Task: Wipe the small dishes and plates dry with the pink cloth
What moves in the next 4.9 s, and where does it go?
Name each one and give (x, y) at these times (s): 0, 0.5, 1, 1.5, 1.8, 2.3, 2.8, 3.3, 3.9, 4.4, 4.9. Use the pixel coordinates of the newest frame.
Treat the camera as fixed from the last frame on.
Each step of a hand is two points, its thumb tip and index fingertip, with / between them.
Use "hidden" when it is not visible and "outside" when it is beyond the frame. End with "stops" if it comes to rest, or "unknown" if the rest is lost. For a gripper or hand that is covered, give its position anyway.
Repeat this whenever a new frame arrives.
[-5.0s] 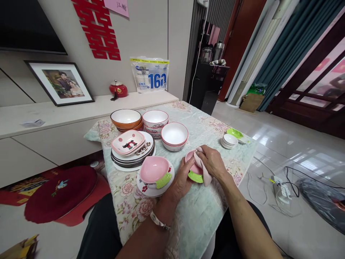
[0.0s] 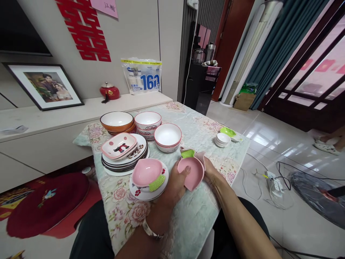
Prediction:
pink cloth: (201, 158) (193, 160) (188, 154) (188, 152) (194, 155) (190, 158) (195, 152) (191, 155) (200, 149) (183, 162) (197, 150)
pink peach-shaped dish: (191, 171) (186, 168) (190, 169) (186, 167) (185, 164) (189, 167) (186, 163) (189, 166) (186, 161) (185, 156) (190, 162)
left hand: (192, 165)/(187, 158) (186, 159)/(183, 156) (187, 162)/(188, 162) (182, 159)/(182, 158) (183, 158)/(182, 155) (192, 169)/(192, 160) (186, 161)/(184, 156) (187, 163)/(187, 160) (187, 169)/(182, 153) (191, 170)/(186, 154) (190, 170)/(186, 152)
right hand: (193, 154)/(187, 158) (196, 152)/(184, 155) (199, 163)/(186, 153) (194, 160)/(185, 152) (192, 158)/(188, 161) (198, 158)/(189, 155) (194, 156)/(193, 158) (197, 158)/(192, 158) (203, 153)/(198, 154) (190, 165)/(183, 167) (204, 151)/(198, 149)

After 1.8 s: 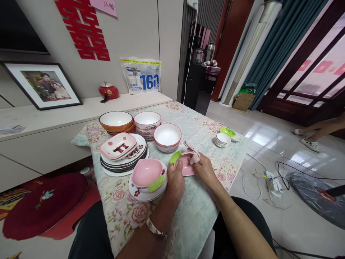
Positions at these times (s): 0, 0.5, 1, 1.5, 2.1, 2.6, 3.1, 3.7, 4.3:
pink cloth: (194, 155) (190, 158) (194, 153) (191, 155) (200, 150) (183, 162) (197, 150) (193, 151) (187, 154)
pink peach-shaped dish: (185, 164) (188, 167) (186, 163) (188, 166) (186, 161) (184, 156) (190, 163) (185, 165) (186, 168)
left hand: (182, 159)/(181, 156) (191, 169)/(192, 160) (186, 162)/(183, 157) (187, 164)/(187, 160) (187, 169)/(181, 153) (191, 171)/(186, 154) (190, 171)/(185, 153) (183, 164)/(180, 155) (186, 162)/(186, 158)
right hand: (192, 158)/(188, 161) (198, 158)/(189, 155) (194, 157)/(192, 159) (197, 159)/(192, 158) (203, 153)/(198, 154) (190, 165)/(183, 167) (204, 151)/(197, 149) (190, 158)/(190, 163) (193, 158)/(188, 159)

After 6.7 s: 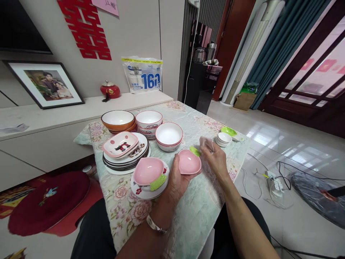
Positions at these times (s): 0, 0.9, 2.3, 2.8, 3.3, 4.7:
pink cloth: (206, 145) (189, 165) (186, 158) (189, 154) (202, 151) (196, 153)
pink peach-shaped dish: (189, 162) (191, 160) (190, 160) hidden hidden (240, 124)
left hand: (178, 153)/(186, 153) (184, 154)/(186, 149) (184, 153)/(190, 149) unknown
right hand: (202, 146)/(205, 152) (196, 168)/(196, 177) (189, 164)/(187, 165) (193, 162)/(191, 162) (205, 148)/(204, 149) (248, 127)/(250, 128)

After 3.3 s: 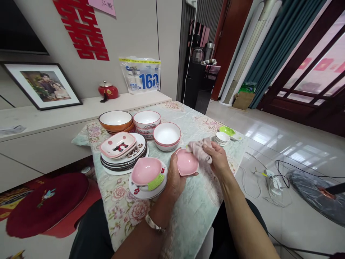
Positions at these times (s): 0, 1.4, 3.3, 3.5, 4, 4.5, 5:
pink peach-shaped dish: hidden (237, 123) hidden (227, 128) stops
right hand: (202, 148)/(201, 148) (246, 126)/(247, 127) unknown

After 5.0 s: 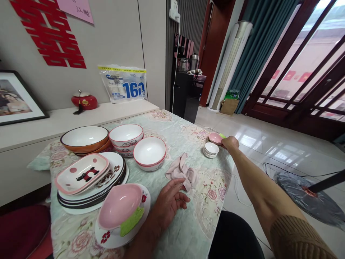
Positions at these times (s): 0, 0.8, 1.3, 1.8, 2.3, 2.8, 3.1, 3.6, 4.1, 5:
pink peach-shaped dish: (216, 138) (216, 138) (216, 138) (216, 138) (214, 138) (211, 130) (193, 137) (193, 140) stops
green and white leaf-shaped dish: (220, 144) (220, 144) (220, 144) (220, 144) (220, 144) (220, 144) (220, 144) (220, 144) (214, 151) (206, 161)
right hand: (222, 143)/(223, 144) (222, 142)/(223, 143) (227, 143)/(228, 145) (222, 145)/(223, 147) (220, 139)/(221, 143) (218, 134)/(217, 136) (201, 137)/(200, 139) (212, 135)/(212, 134) unknown

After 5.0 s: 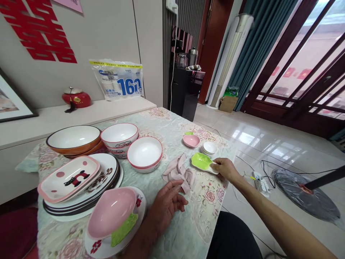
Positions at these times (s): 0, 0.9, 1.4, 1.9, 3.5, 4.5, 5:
pink cloth: (179, 172) (179, 172) (179, 172) (179, 172) hidden hidden (167, 179)
pink peach-shaped dish: (191, 140) (190, 140) hidden hidden (211, 141) stops
pink peach-shaped dish: (113, 214) (113, 214) (113, 214) (113, 214) (142, 193) (165, 186) (168, 195)
left hand: (182, 186)/(183, 183) (181, 185)/(182, 183) (181, 185)/(183, 182) (181, 185)/(183, 183) (174, 186)/(180, 189) (161, 182)/(162, 173) (173, 197)/(170, 172)
right hand: (212, 165)/(215, 170) (191, 138)/(187, 135) unknown

